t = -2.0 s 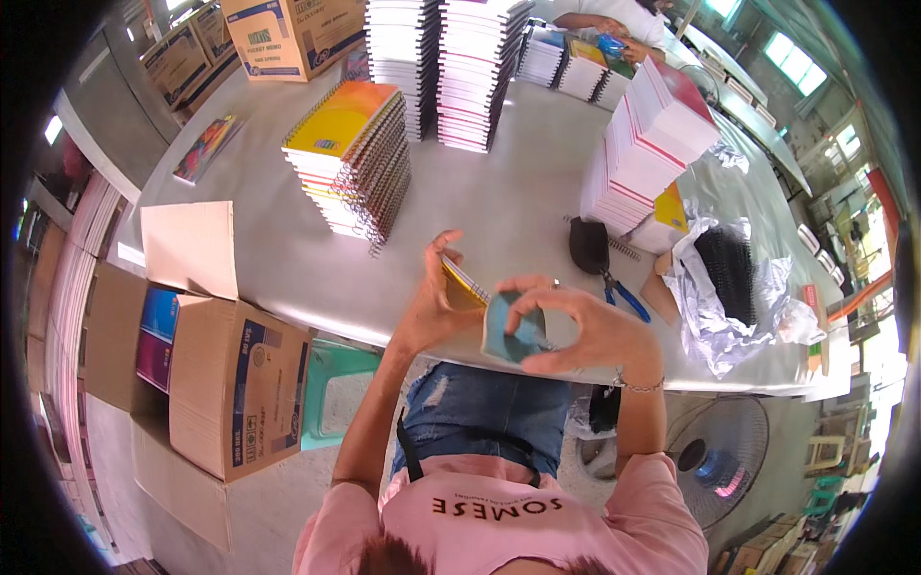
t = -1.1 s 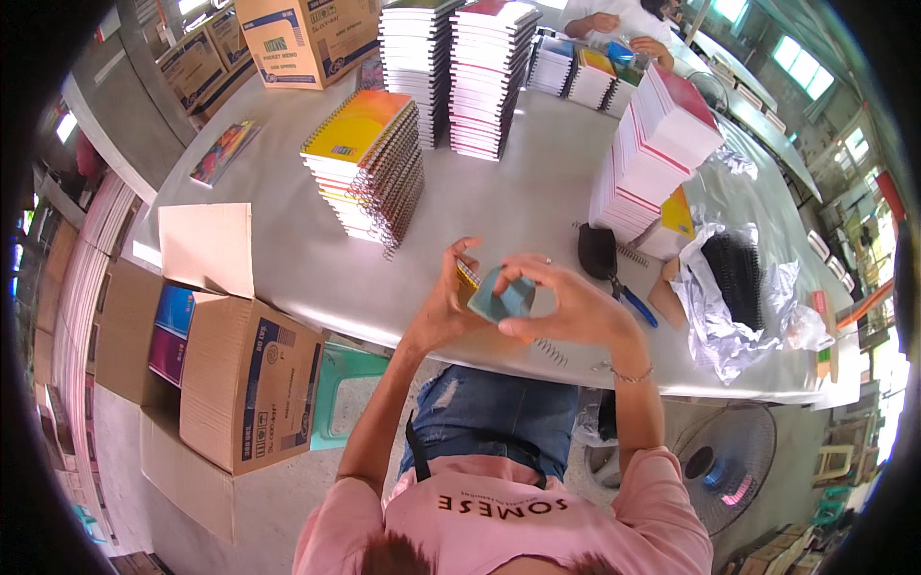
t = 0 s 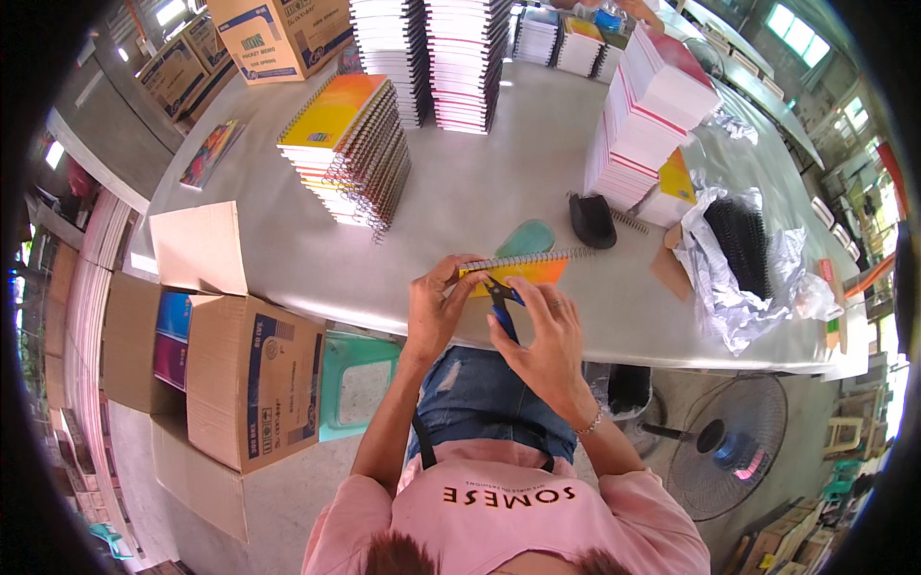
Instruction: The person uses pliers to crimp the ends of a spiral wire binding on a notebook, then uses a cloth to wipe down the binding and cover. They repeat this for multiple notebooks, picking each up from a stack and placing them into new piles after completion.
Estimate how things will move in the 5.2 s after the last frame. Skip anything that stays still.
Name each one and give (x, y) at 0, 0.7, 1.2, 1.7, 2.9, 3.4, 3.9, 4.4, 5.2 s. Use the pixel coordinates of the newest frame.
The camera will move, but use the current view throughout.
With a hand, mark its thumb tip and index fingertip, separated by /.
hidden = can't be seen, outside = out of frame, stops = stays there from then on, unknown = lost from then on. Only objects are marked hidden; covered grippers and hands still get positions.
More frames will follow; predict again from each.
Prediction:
yellow-orange spiral notebook: (518, 275) (518, 271) (524, 274) (452, 193) (493, 234) (501, 230) (491, 230) (349, 93) (339, 107)
blue-handled pliers: (502, 302) (490, 309) (514, 323) (620, 277) (539, 307) (475, 304) (485, 327) (606, 288) (620, 297)
left hand: (476, 272)/(477, 263) (465, 285)/(471, 270) (475, 295)/(480, 273) (397, 207)/(389, 195) (447, 244)/(447, 213) (431, 255)/(449, 215) (427, 262)/(450, 219) (280, 83)/(284, 60) (383, 75)/(379, 61)
right hand: (496, 320)/(515, 280) (486, 322)/(499, 287) (517, 298)/(487, 322) (608, 285)/(621, 259) (522, 324)/(537, 273) (457, 324)/(482, 264) (499, 299)/(477, 320) (609, 288)/(618, 268) (683, 293)/(687, 281)

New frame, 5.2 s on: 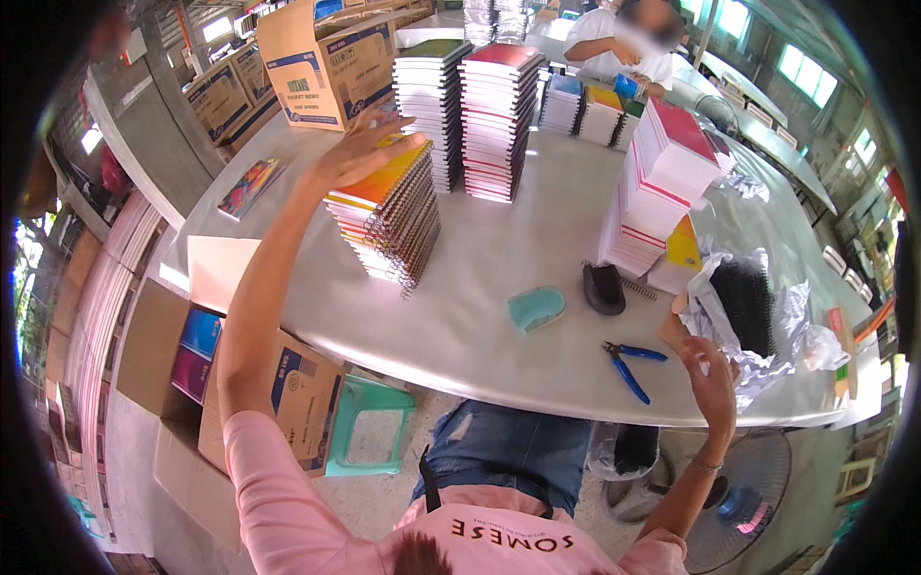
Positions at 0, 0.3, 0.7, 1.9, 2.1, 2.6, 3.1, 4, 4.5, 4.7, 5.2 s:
yellow-orange spiral notebook: (682, 244) (682, 244) (682, 244) (668, 224) (693, 219) (654, 302) (503, 338) stops
black spiral wire coil: hidden hidden hidden hidden hidden hidden hidden (587, 343) (579, 344) (579, 344) (578, 359)
left hand: (419, 143)/(415, 126) (411, 178)/(398, 142) (404, 174)/(384, 140) (548, 244)/(549, 182) (605, 266)/(614, 213) (629, 285)/(635, 272) (496, 348)/(514, 329) (545, 350)/(525, 330) (545, 349)/(527, 325) (539, 348)/(524, 322) (525, 346)/(490, 309)
right hand: (685, 354)/(690, 343) (671, 348)/(674, 335) (678, 312)/(680, 301) (669, 224)/(683, 221) (711, 212)/(716, 210) (740, 296)/(752, 289) (769, 322)/(774, 324) (575, 346)/(579, 333) (562, 352)/(567, 340) (564, 346)/(566, 337) (554, 349)/(557, 341)

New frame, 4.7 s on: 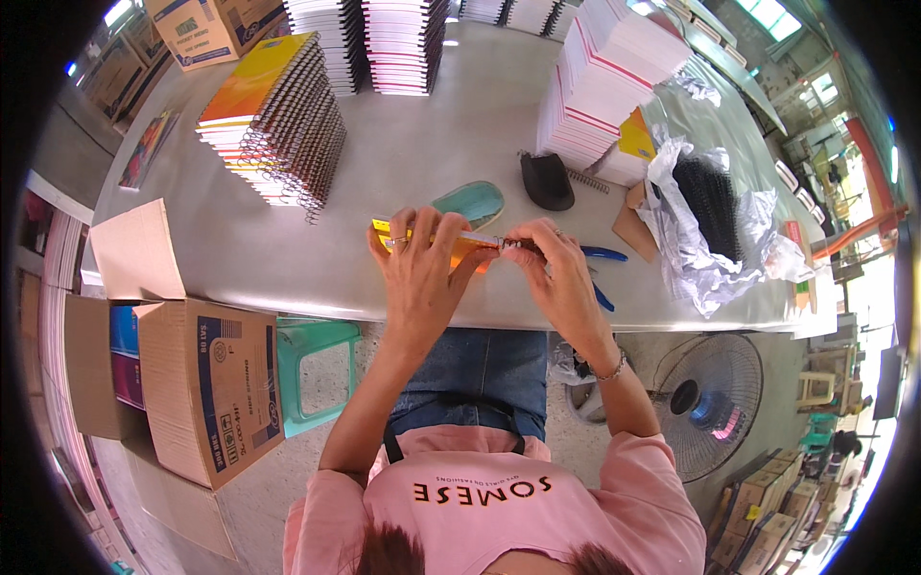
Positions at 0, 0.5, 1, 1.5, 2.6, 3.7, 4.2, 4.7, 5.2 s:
yellow-orange spiral notebook: (436, 243) (434, 244) (405, 258) (401, 258) (415, 261) (421, 260) (424, 255) stops
teal rubbing pad: (471, 204) (471, 204) (476, 208) (478, 265) (475, 250) (458, 246) stops
black spiral wire coil: (530, 249) (530, 266) (499, 289) (490, 300) (496, 288) (491, 284) stops
left hand: (481, 257)/(460, 227) (464, 256)/(416, 217) (434, 272)/(375, 221) (434, 272)/(378, 221) (446, 284)/(373, 198) (435, 271)/(391, 205) (432, 264)/(396, 197) (417, 255)/(402, 218) (413, 252)/(403, 225)
right hand: (511, 252)/(513, 241) (500, 257)/(502, 246) (460, 233)/(472, 195) (485, 286)/(474, 259) (482, 277)/(479, 251) (469, 265)/(460, 238) stops

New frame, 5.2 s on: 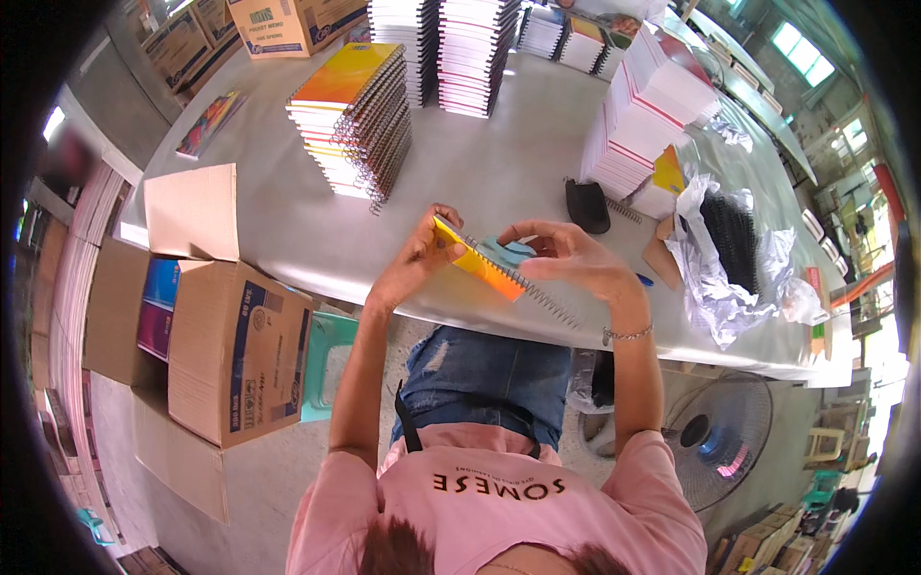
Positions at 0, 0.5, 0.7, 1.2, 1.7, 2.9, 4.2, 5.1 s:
yellow-orange spiral notebook: (478, 259) (475, 257) (469, 255) (466, 254) (485, 262) (485, 275) (483, 285) (488, 282)
teal rubbing pad: (507, 253) (511, 241) (506, 259) (502, 263) (528, 223) (536, 242) (514, 272) (522, 239)
black spiral wire coil: (525, 285) hidden hidden hidden (520, 255) (523, 270) (518, 299) (521, 290)
left hand: (463, 252)/(456, 227) (458, 246)/(451, 223) (455, 245)/(450, 223) (453, 245)/(450, 222) (450, 248)/(450, 225) (464, 265)/(449, 240) (474, 271)/(457, 245) (464, 272)/(459, 242)
right hand: (519, 262)/(501, 244) (517, 277)/(513, 235) (512, 304)/(504, 263) (518, 300)/(503, 256) (531, 261)/(527, 212) (550, 257)/(515, 239) (526, 292)/(515, 260) (513, 260)/(528, 229)

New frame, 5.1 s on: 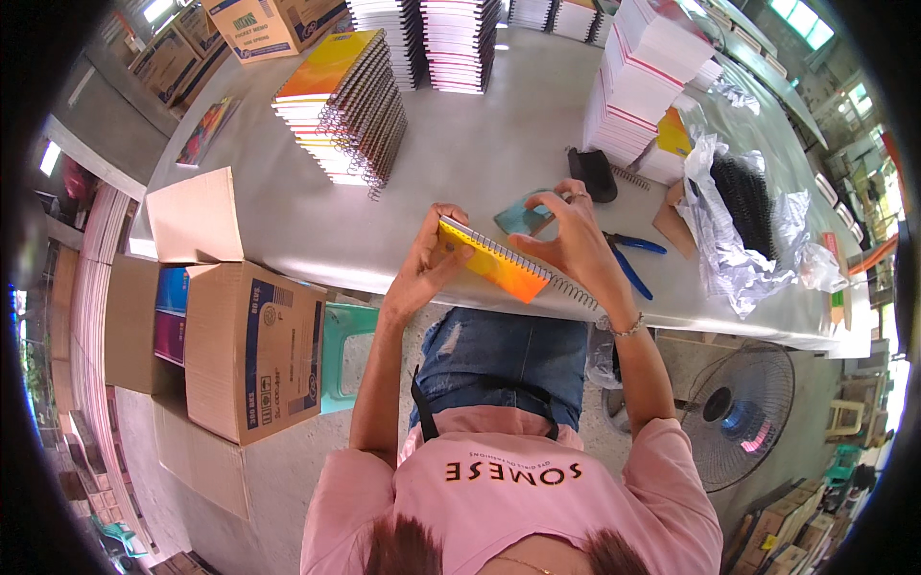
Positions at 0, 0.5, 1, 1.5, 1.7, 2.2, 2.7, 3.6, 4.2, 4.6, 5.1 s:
yellow-orange spiral notebook: (494, 262) (487, 270) (491, 268) (493, 270) (494, 261) (522, 245) (529, 243) (525, 236) (325, 25) (330, 57) (330, 57)
teal rubbing pad: (525, 216) (507, 237) (487, 230) (492, 236) (494, 208) (531, 196) stops
blue-handled pliers: (625, 253) (625, 253) (625, 253) (625, 253) (625, 253) (634, 256) (503, 279) (516, 295) (628, 228) (629, 232) (647, 233)
black spiral wire coil: (528, 267) (506, 272) (509, 273) (506, 267) (507, 251) (534, 227) (533, 228) (522, 219) (300, 10) (301, 51) hidden
left hand: (468, 253)/(460, 223) (458, 254)/(456, 212) (460, 250)/(461, 207) (460, 250)/(462, 200) (464, 244)/(464, 198) (485, 234)/(489, 222) (483, 245)/(489, 227) (471, 260)/(476, 245) (273, 49)/(273, 52) (285, 69)/(277, 81) (313, 67)/(279, 61)
right hand: (518, 237)/(531, 205) (505, 258)/(496, 233) (490, 248)/(488, 221) (500, 247)/(491, 227) (492, 230)/(498, 202) (626, 259)/(643, 242) (492, 293)/(505, 264) (508, 277)/(497, 276) (615, 231)/(620, 218) (622, 224)/(625, 214) (678, 194)/(677, 188)

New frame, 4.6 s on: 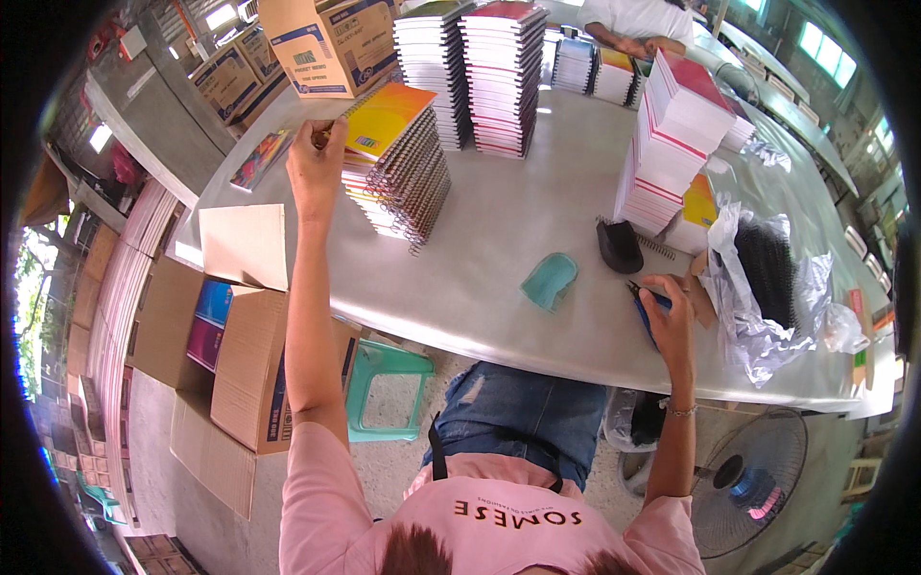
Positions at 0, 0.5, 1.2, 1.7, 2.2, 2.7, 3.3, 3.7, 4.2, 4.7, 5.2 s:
yellow-orange unbound notebook: (699, 201) (699, 201) (687, 197) (739, 160) (624, 274) (528, 284) (533, 288) (534, 287) (532, 283) (532, 288) (518, 285)
black spiral wire coil: hidden hidden hidden hidden hidden hidden (640, 293) (612, 296) (611, 295) (631, 304) (600, 322)
left hand: (340, 120)/(332, 128) (366, 122)/(335, 110) (520, 260)/(514, 206) (567, 283)/(571, 244) (593, 267)/(604, 248) (540, 298)/(539, 277) (575, 299)/(550, 275) (575, 299)/(551, 275) (574, 295)/(550, 272) (566, 292)/(552, 273) (526, 294)/(494, 263)
right hand: (645, 292)/(648, 283) (700, 263)/(700, 257) (687, 184)/(684, 171) (757, 166)/(762, 159) (760, 280)/(769, 276) (781, 288)/(788, 286) (632, 299)/(632, 282) (604, 298)/(601, 285) (597, 295)/(599, 285) (589, 291)/(594, 282) (566, 282)/(574, 269)

